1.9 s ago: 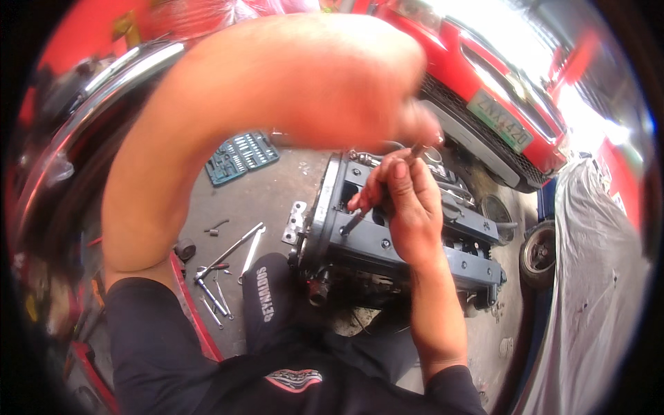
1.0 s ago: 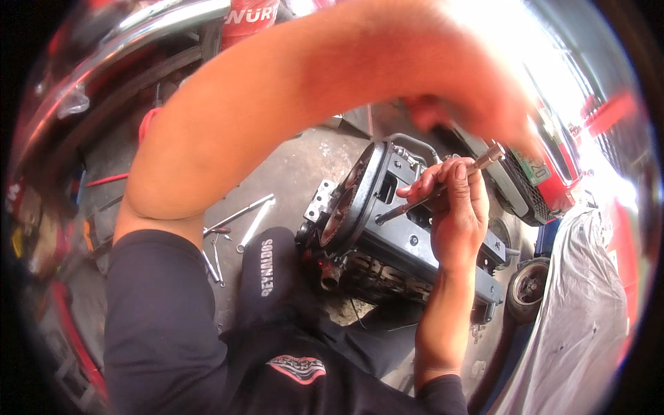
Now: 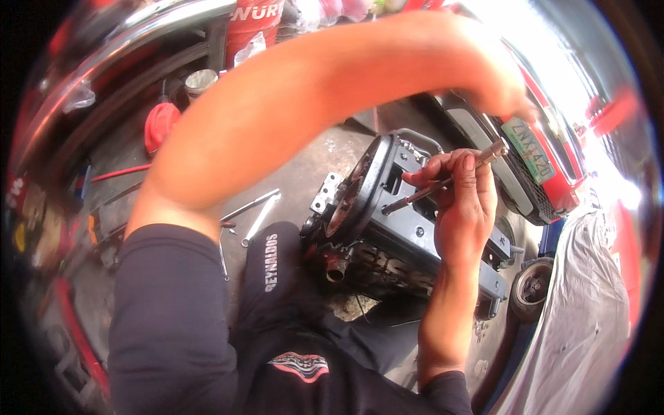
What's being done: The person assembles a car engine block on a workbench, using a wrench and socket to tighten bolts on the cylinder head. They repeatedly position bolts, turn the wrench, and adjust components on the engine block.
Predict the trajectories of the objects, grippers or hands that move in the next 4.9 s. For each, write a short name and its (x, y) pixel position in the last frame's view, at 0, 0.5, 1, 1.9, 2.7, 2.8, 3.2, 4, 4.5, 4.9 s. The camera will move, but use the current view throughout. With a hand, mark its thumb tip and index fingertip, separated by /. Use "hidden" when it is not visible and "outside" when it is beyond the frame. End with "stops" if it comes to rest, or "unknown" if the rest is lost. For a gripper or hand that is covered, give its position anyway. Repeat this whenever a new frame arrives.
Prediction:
metal socket wrench with long extension: (454, 177) (450, 178) (446, 177) (451, 179) (448, 199) (447, 202) (445, 212) (560, 217) (545, 214) (544, 219)
left hand: (560, 136)/(515, 110) (571, 136)/(515, 120) (572, 143)/(519, 116) (510, 147)/(492, 131) (494, 226)/(489, 221) (504, 236)/(494, 224) (512, 239)/(502, 215) (567, 209)/(570, 200) (548, 210)/(552, 203) (549, 197)/(554, 197)
right hand: (470, 154)/(448, 160) (469, 154)/(447, 159) (461, 153)/(440, 158) (458, 165)/(438, 164) (410, 211)/(407, 200) (406, 209)/(403, 197) (392, 206)/(388, 189) (532, 217)/(529, 210) (516, 215)/(514, 211) (516, 217)/(514, 211)

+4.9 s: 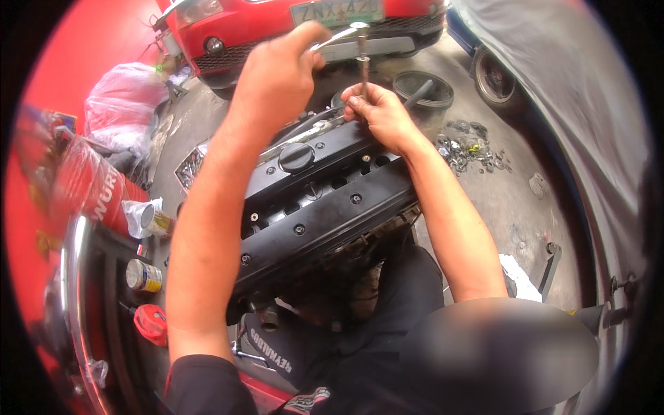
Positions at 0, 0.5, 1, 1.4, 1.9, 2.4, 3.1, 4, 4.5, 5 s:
metal socket wrench with long extension: (363, 57) (384, 45) (377, 84) (364, 87) (344, 91) (349, 86) (352, 120) (335, 125) (333, 111) (340, 102)
left hand: (314, 47)/(325, 34) (353, 64)/(345, 29) (271, 283)/(267, 270) (395, 45)/(383, 48) (340, 59)/(336, 64) (366, 51)/(354, 62) (319, 104)/(320, 124) (309, 99)/(306, 116) (308, 77)/(302, 92) (335, 60)/(336, 74)
right hand: (347, 93)/(340, 91) (371, 55)/(364, 71) (359, 77)/(362, 108) (329, 109)/(332, 109) (324, 107)/(336, 129) (326, 100)/(343, 127) (327, 109)/(349, 128) (325, 121)/(340, 147) (324, 118)/(339, 140) (325, 121)/(337, 142)

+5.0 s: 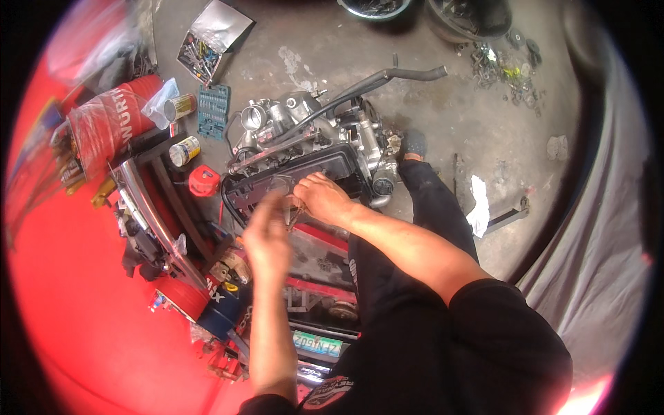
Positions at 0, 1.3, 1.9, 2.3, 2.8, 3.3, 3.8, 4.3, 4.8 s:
metal socket wrench with long extension: (294, 217) hidden (296, 243) (304, 231) (305, 208) (319, 211) (334, 188) (303, 258) (303, 259)
left hand: (283, 227)/(287, 209) (330, 214)/(331, 193) (291, 263)/(276, 244) (296, 233)/(313, 228) (309, 221)/(307, 218) (338, 220)/(345, 209) (330, 206)/(336, 191) (310, 272)/(314, 263) (300, 261)/(308, 258)
right hand: (290, 199)/(302, 195) (307, 197)/(307, 190) (284, 228)/(294, 220) (290, 220)/(302, 212) (317, 240)/(315, 215) (309, 212)/(308, 215) (331, 181)/(329, 165) (307, 248)/(293, 241) (309, 241)/(296, 235)

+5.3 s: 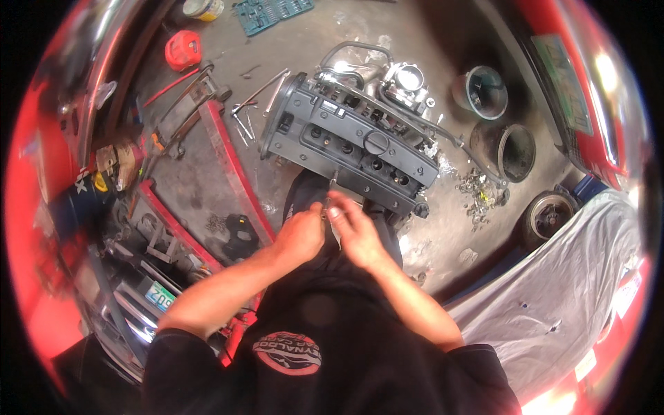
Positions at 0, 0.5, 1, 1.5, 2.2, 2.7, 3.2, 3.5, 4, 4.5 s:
metal socket wrench with long extension: (327, 211) (335, 202) (319, 205) (320, 207) (324, 205) (323, 205) (326, 191) (329, 195) (325, 195) (324, 197)
left hand: (326, 219)/(319, 212) (332, 231)/(325, 207) (315, 224)/(329, 206) (305, 215)/(328, 204) (315, 210)/(333, 196) (320, 204)/(336, 191) (335, 197)/(324, 190) (338, 199)/(332, 195) (331, 199)/(322, 198) (329, 206)/(319, 206)
right hand: (334, 208)/(335, 192) (329, 216)/(339, 209) (306, 231)/(302, 222) (321, 235)/(325, 219) (340, 228)/(340, 208) (321, 226)/(319, 230) (304, 227)/(310, 226) (303, 225)/(307, 230) (299, 233)/(305, 229) (297, 230)/(298, 233)

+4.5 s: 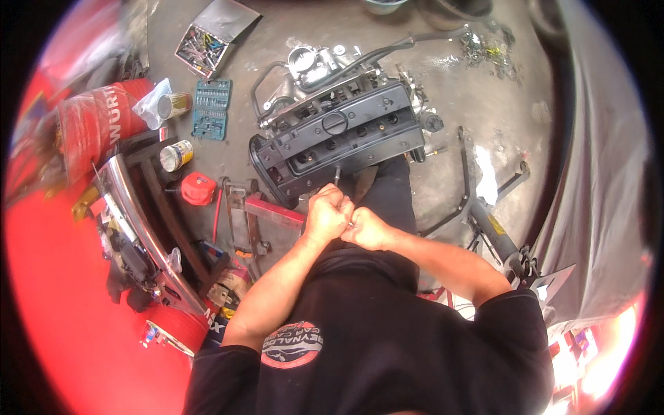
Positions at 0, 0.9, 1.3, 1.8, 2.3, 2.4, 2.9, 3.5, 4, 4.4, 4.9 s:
metal socket wrench with long extension: (337, 197) (322, 187) (318, 171) (310, 169) (303, 170) (288, 155) (286, 156) (275, 165) (293, 165) (303, 153) (308, 148)
left hand: (346, 200)/(339, 207) (324, 182)/(321, 190) (315, 154)/(311, 165) (306, 154)/(307, 165) (313, 152)/(309, 150) (303, 143)/(295, 142) (293, 158)/(288, 150) (286, 154)/(286, 152) (275, 163)/(284, 161) (301, 136)/(307, 139) (318, 149)/(313, 154)
right hand: (342, 236)/(346, 237) (342, 208)/(342, 196) (338, 179)/(334, 168) (335, 179)/(332, 167) (311, 195)/(318, 196) (304, 189)/(308, 192) (354, 224)/(355, 218) (370, 223)/(371, 219) (397, 213)/(397, 210) (415, 205)/(415, 203) (369, 216)/(372, 200)

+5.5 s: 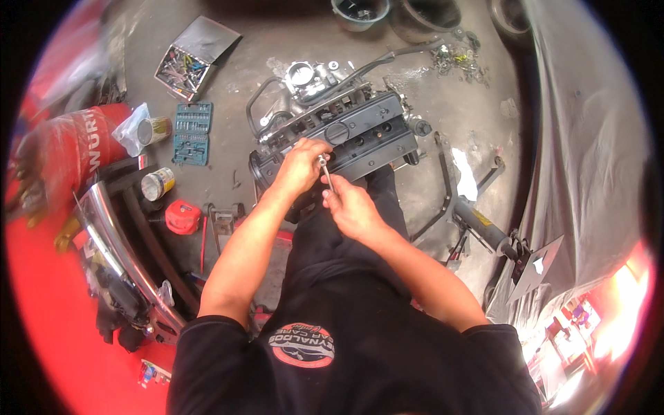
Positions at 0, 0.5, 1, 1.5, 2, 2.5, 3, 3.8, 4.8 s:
metal socket wrench with long extension: (323, 163) (315, 170) (323, 164) (317, 162) (313, 168) (308, 172) (321, 180) (314, 167) (317, 176)
left hand: (325, 159)/(329, 148) (323, 158)/(321, 151) (326, 156)/(323, 148) (326, 153)/(321, 148) (322, 158)/(315, 153) (319, 154)/(315, 151) (314, 163)/(316, 152) (306, 130)/(312, 138) (316, 130)/(320, 139)
right hand: (328, 193)/(325, 183) (349, 178)/(339, 165) (340, 182)/(350, 182) (344, 170)/(335, 152) (346, 172)/(333, 152) (340, 191)/(336, 181) (322, 190)/(334, 196) (315, 198)/(312, 198) (309, 192)/(311, 195)

